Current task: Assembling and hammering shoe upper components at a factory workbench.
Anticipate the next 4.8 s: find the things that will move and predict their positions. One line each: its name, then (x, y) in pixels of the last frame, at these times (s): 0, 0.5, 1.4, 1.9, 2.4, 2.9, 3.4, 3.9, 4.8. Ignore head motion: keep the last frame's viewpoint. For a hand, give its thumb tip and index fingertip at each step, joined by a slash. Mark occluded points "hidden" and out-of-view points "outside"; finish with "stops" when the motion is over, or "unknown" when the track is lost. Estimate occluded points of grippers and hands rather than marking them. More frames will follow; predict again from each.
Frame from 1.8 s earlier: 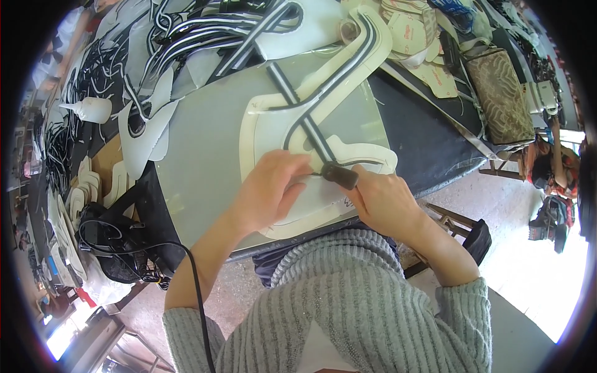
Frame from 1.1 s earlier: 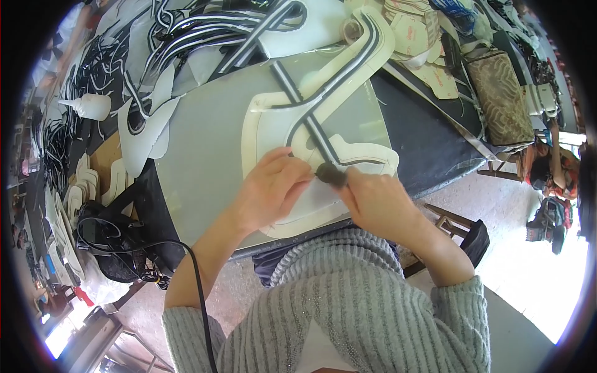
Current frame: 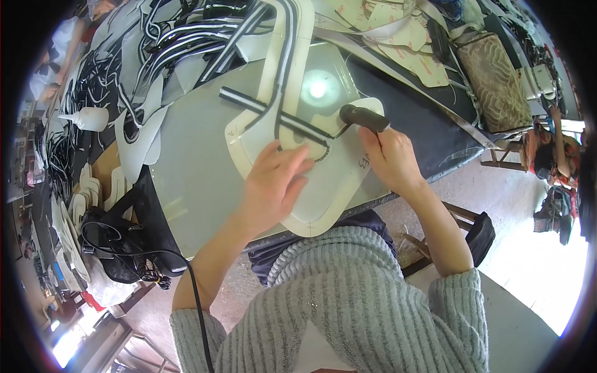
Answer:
hammer with wooden handle: (368, 119) (341, 156) (333, 169) (324, 176) (329, 171) (407, 158) (308, 49) (323, 66) (320, 170)
cream template marked BNSTEVE3: (298, 145) (295, 144) (293, 144) (293, 144) (293, 143) (321, 162) (279, 175) (274, 173) (274, 173)
white shoe upper with striped straps: (326, 177) (323, 183) (319, 191) (317, 197) (312, 195) (341, 205) (342, 165) (332, 169) (323, 148)
left hand: (302, 181)/(307, 149) (303, 177)/(308, 158) (290, 171)/(291, 151) (292, 177)/(297, 172) (287, 164)/(286, 137) (287, 144)/(264, 115) (230, 214)/(210, 188) (213, 167)/(186, 150) (303, 208)/(303, 187)
right hand: (362, 131)/(368, 131) (342, 170)/(353, 168) (336, 179)/(352, 178) (331, 186)/(341, 181) (329, 182)/(345, 180) (393, 139)/(403, 142) (309, 81)/(313, 67) (325, 85)/(334, 75) (325, 175)/(349, 171)

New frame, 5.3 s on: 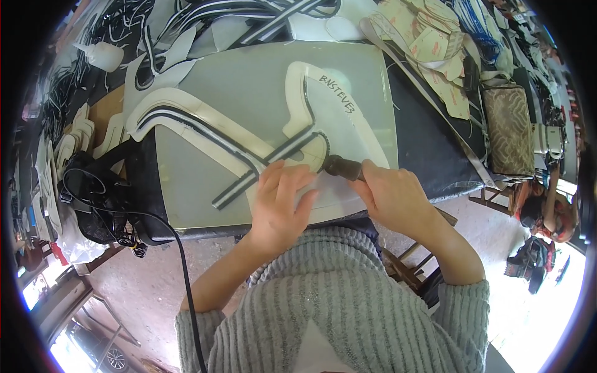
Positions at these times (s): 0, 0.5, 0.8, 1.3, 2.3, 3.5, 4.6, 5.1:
hammer with wooden handle: (347, 169) (343, 172) (342, 179) (338, 181) (327, 198) (347, 184) (319, 189) (321, 184)
white shoe upper with striped straps: (345, 145) (345, 146) (348, 152) (347, 152) (348, 165) (361, 151) (359, 158) (358, 156)
left hand: (310, 189)/(310, 173) (304, 197)/(312, 179) (296, 193)/(301, 180) (294, 194)/(302, 186) (287, 193)/(290, 179) (289, 176)/(300, 152) (275, 185)/(286, 174) (271, 184)/(282, 172)
right hand: (355, 183)/(372, 183) (345, 189)/(368, 189) (344, 192)/(365, 190) (340, 200)/(362, 198) (329, 209)/(352, 209) (345, 195)/(365, 200) (321, 204)/(346, 206) (320, 199)/(346, 202)

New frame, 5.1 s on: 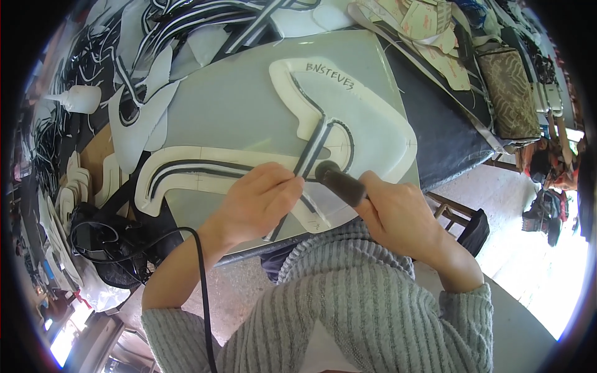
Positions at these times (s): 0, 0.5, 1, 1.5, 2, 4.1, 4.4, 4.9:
hammer with wooden handle: (343, 186) (333, 192) (331, 191) (334, 188) (324, 185) (407, 198) (454, 161) (424, 127)
cream template marked BNSTEVE3: (319, 160) (319, 160) (319, 160) (319, 160) (319, 160) (262, 254) (275, 222) (293, 182)
white shoe upper with striped straps: (375, 149) (375, 150) (375, 154) (376, 153) (374, 147) (327, 275) (285, 287) (296, 239)
left hand: (290, 195)/(301, 180) (286, 206)/(274, 172) (281, 186)/(294, 171) (276, 197)/(283, 188) (268, 191)/(279, 174) (206, 271)/(153, 260) (214, 201)/(196, 135) (266, 162)/(257, 128)
right hand: (346, 202)/(371, 199) (338, 205)/(362, 202) (335, 204)/(358, 198) (341, 203)/(364, 198) (329, 199)/(356, 196) (383, 221)/(357, 194) (452, 154)/(440, 161) (404, 133)/(411, 139)

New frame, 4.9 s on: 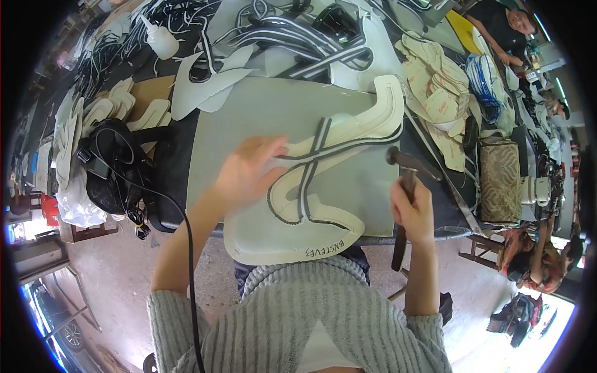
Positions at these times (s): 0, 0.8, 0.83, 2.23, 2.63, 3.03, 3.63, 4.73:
hammer with wooden handle: (408, 185) (335, 165) (332, 169) (335, 165) (334, 162) (322, 169) (321, 168) (319, 173)
left hand: (281, 170)/(287, 141) (288, 172)/(291, 150) (287, 171)/(290, 147) (291, 169)/(297, 148) (294, 169)/(303, 161) (288, 167)/(293, 151) (293, 176)/(298, 165) (283, 175)/(288, 163)
right hand: (391, 185)/(395, 192) (335, 177)/(351, 184) (333, 181)/(349, 187) (334, 176)/(350, 184) (332, 172)/(349, 181) (328, 181)/(345, 183) (324, 182)/(343, 185) (320, 185)/(341, 188)

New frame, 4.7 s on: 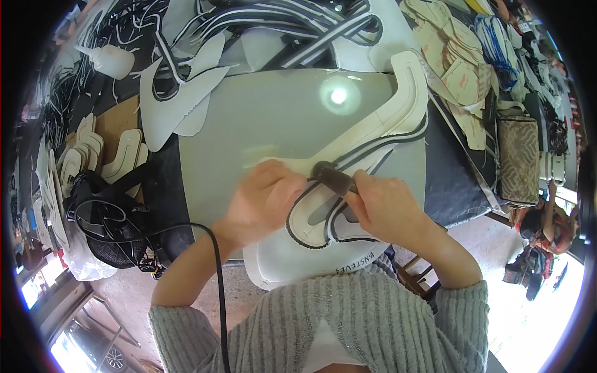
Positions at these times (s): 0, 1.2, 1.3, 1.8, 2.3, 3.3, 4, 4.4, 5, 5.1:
hammer with wooden handle: (337, 180) (330, 186) (336, 185) (326, 184) (309, 186) (289, 178) (303, 175) (320, 152) (302, 181) (319, 147)
white shoe upper with striped straps: (297, 261) (296, 262) (296, 262) (297, 261) (297, 261) (299, 254) (294, 249) stops
left hand: (296, 190)/(301, 180) (285, 188)/(288, 184) (284, 188)/(289, 184) (276, 187)/(281, 179) (272, 188)/(281, 180) (272, 193)/(251, 171) (273, 193)/(263, 172) (267, 189)/(262, 174) (260, 188)/(257, 181) (258, 185)/(256, 177)
right hand: (341, 195)/(364, 193) (336, 201)/(360, 200) (330, 202)/(355, 200) (331, 200)/(355, 198) (316, 200)/(341, 197) (300, 191)/(325, 182) (308, 192)/(331, 187) (327, 169)/(348, 171) (306, 193)/(334, 189) (325, 170)/(348, 172)

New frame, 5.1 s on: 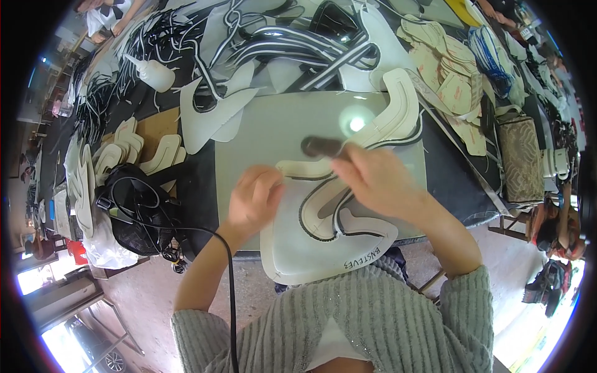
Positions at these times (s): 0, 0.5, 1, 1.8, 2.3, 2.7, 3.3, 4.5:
hammer with wooden handle: (328, 149) (394, 198) (386, 185) (367, 186) (359, 191) (450, 147) (472, 203) (377, 142)
cream template marked BNSTEVE3: (323, 203) (328, 206) (326, 197) (325, 194) (322, 195) (322, 195) (319, 194) (271, 189)
white shoe upper with striped straps: (310, 254) (316, 253) (205, 192) (194, 120) stops
white shoe upper with striped straps: (389, 54) (389, 54) (389, 54) (389, 54) (338, 37) (422, 181) (480, 174) (303, 195)
left hand: (279, 187)/(278, 177) (351, 244)/(348, 217) (137, 225)/(103, 218) (267, 69)/(254, 55) (335, 70)/(327, 39) (373, 227)/(407, 182) (370, 170)/(368, 119) (247, 177)/(229, 140)
right hand: (332, 165)/(353, 171) (378, 217)/(391, 210) (372, 213)/(388, 200) (360, 206)/(377, 195) (352, 210)/(368, 202) (450, 165)/(421, 152) (512, 195)/(509, 183) (349, 150)/(355, 139)

